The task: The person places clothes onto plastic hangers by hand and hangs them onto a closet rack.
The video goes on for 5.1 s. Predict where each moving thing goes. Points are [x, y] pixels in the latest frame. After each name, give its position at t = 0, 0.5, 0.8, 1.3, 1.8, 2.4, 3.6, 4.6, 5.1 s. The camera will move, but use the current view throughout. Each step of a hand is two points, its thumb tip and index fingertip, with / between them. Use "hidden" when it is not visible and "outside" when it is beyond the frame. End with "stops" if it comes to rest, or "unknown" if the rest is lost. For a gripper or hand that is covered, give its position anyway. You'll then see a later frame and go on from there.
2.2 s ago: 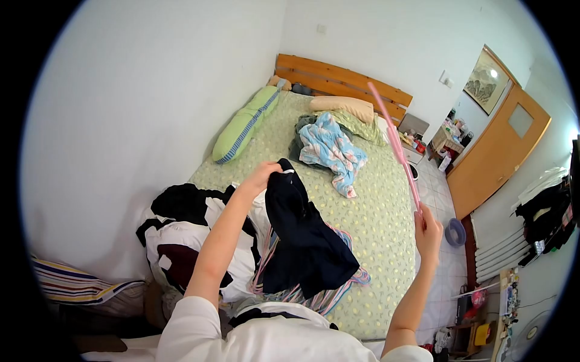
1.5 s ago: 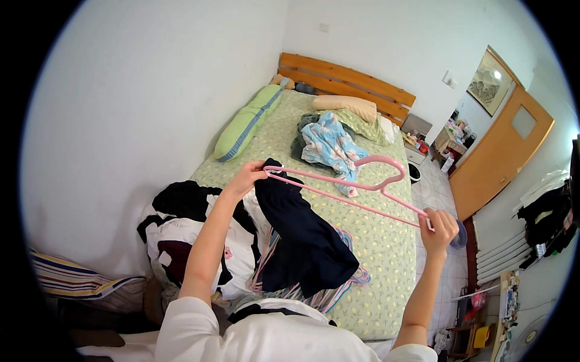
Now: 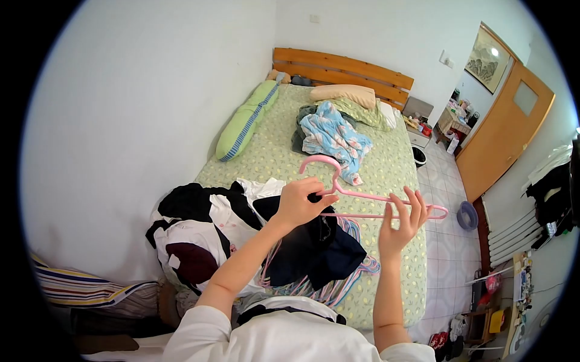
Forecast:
navy blue garment: [310, 246] [299, 249] [298, 240] [307, 231] [311, 220] [309, 225] [316, 228] [321, 231] [347, 252]
pink plastic hanger: [349, 199] [333, 193] [317, 184] [292, 179] [277, 168] [299, 178] [332, 173] [375, 176] [457, 246]
left hand: [337, 198]/[317, 198] [316, 186]/[298, 192] [293, 175]/[288, 186] [271, 178]/[264, 184] [261, 168]/[246, 172] [282, 179]/[260, 179] [275, 186]/[263, 176] [272, 208]/[264, 204] [294, 283]/[301, 274]
right hand: [391, 202]/[393, 200] [311, 238]/[318, 222] [309, 243]/[312, 228] [373, 211]/[382, 208] [417, 204]/[427, 198] [401, 197]/[413, 192] [381, 195]/[392, 193] [408, 191]/[422, 176] [471, 234]/[479, 223]

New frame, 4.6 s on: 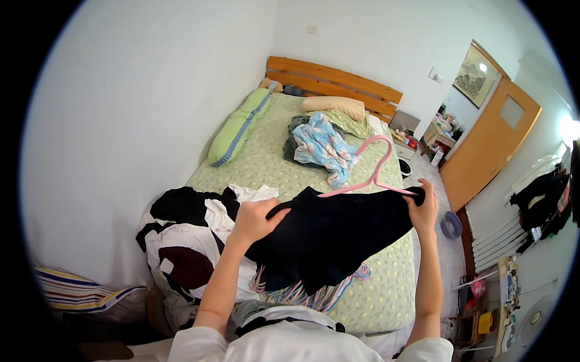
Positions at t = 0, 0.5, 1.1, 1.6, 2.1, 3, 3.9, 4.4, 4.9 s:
navy blue garment: [326, 233] [350, 252] [397, 326] [450, 338] [470, 308] [398, 272] [392, 274] stops
pink plastic hanger: [373, 184] [451, 244] [505, 350] [517, 316] [504, 276] [409, 240] [392, 233] stops
left hand: [286, 210]/[278, 207] [316, 278]/[325, 268] outside/[408, 355] [456, 332]/[466, 322] [464, 296]/[466, 290] [386, 243]/[382, 244] [375, 267]/[375, 263] [268, 254]/[269, 250] [206, 243]/[208, 238]
right hand: [406, 197]/[419, 183] [463, 231]/[470, 221] [527, 322]/[536, 316] [533, 305]/[540, 302] [522, 276]/[529, 271] [416, 253]/[421, 248] [372, 269]/[376, 264] [283, 253]/[282, 247] [219, 247]/[218, 241]

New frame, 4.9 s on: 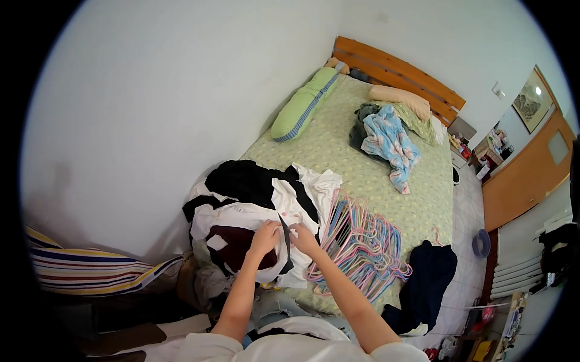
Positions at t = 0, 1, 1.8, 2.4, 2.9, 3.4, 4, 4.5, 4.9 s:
maroon shirt: [236, 247] [250, 250] [252, 242] [321, 206] [340, 222] [366, 241] [368, 248] [359, 264] [348, 276]
white garment with black trim: [237, 220] [250, 222] [240, 231] stops
left hand: [277, 231]/[279, 226] [248, 237]/[234, 222] [240, 236]/[241, 217] [256, 226]/[254, 215] [281, 199]/[284, 193] [354, 231]/[354, 221] [329, 229]/[333, 228] [337, 244]/[340, 249] [323, 252]/[325, 246]
right hand: [289, 236]/[289, 229] [273, 225]/[274, 217] [267, 223]/[260, 219] [376, 181]/[360, 175] [410, 195]/[399, 189] [417, 210]/[408, 207] [417, 230]/[410, 230] [408, 253]/[399, 249] [390, 268]/[376, 259]

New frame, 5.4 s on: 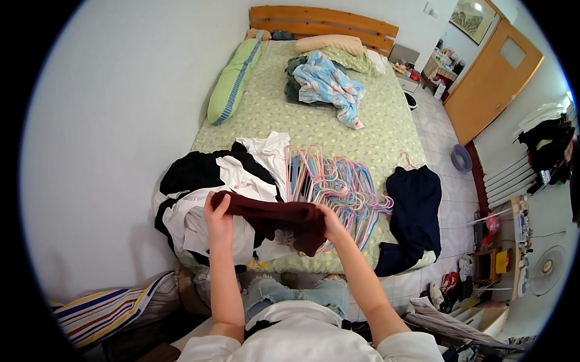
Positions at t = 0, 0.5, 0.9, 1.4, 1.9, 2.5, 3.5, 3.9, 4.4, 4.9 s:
maroon shirt: [279, 220] [274, 223] [272, 224] [277, 224] [287, 227] [280, 220] [286, 136] [237, 148] [225, 206] [266, 225]
pink plastic hanger: hidden hidden [303, 180] [307, 181] [313, 159] [337, 206] [330, 181] [314, 208] [297, 191] [255, 195]
left hand: [226, 196]/[222, 194] [235, 210]/[241, 206] [235, 221]/[241, 215] [248, 216]/[254, 209] [257, 190]/[261, 181] [247, 159]/[251, 147] [327, 185]/[325, 166] [323, 194]/[304, 191] [287, 171]/[281, 176] [235, 176]/[242, 190]
right hand: [316, 206]/[306, 205] [307, 206]/[306, 201] [296, 208]/[299, 203] [301, 207]/[299, 203] [334, 191]/[337, 179] [382, 246]/[393, 251] [337, 231]/[341, 236] [326, 237]/[330, 234] [291, 218]/[296, 203] [284, 236]/[296, 222]

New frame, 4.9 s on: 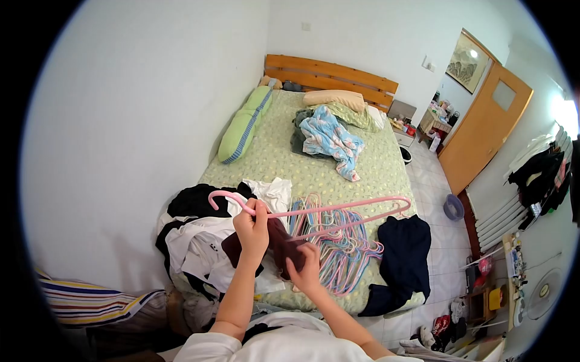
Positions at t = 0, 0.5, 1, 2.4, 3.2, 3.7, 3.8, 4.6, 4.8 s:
maroon shirt: [276, 244] [276, 251] [277, 254] [276, 257] [280, 255] [279, 256] [282, 257] [293, 242] [296, 244]
pink plastic hanger: [274, 217] [259, 225] [240, 243] [246, 246] [237, 244] [260, 239] [270, 239] [324, 213] [328, 213]
left hand: [261, 200]/[263, 213] [244, 209]/[251, 218] [222, 231]/[225, 238] [231, 235]/[234, 241] [221, 231]/[226, 238] [252, 225]/[250, 229] [263, 223]/[258, 230] [227, 212]/[225, 205] [235, 213]/[233, 205]
right hand: [288, 259]/[299, 247] [274, 277]/[276, 268] [340, 251]/[343, 247] [317, 244]/[315, 235] [335, 244]/[339, 237] [313, 249]/[318, 242] [310, 247]/[314, 239] [344, 227]/[348, 219] [348, 227]/[352, 219]

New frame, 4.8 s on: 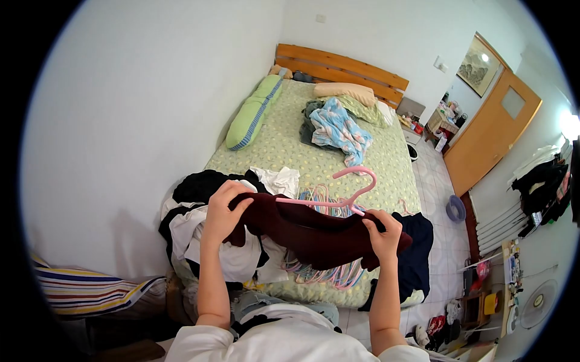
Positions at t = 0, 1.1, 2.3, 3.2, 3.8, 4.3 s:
maroon shirt: [313, 235] [363, 239] [484, 265] [477, 244] [432, 237] [418, 237]
pink plastic hanger: [346, 205] [381, 222] [500, 267] [489, 237] [434, 210] [417, 208]
left hand: [251, 201]/[249, 192] [299, 210]/[298, 203] [470, 273]/[472, 266] [464, 241]/[466, 236] [413, 211]/[415, 207] [397, 213]/[396, 211]
right hand: [364, 220]/[369, 213] [401, 240]/[411, 232] [502, 271]/[507, 264] [494, 244]/[498, 238] [441, 222]/[443, 221] [425, 218]/[426, 216]

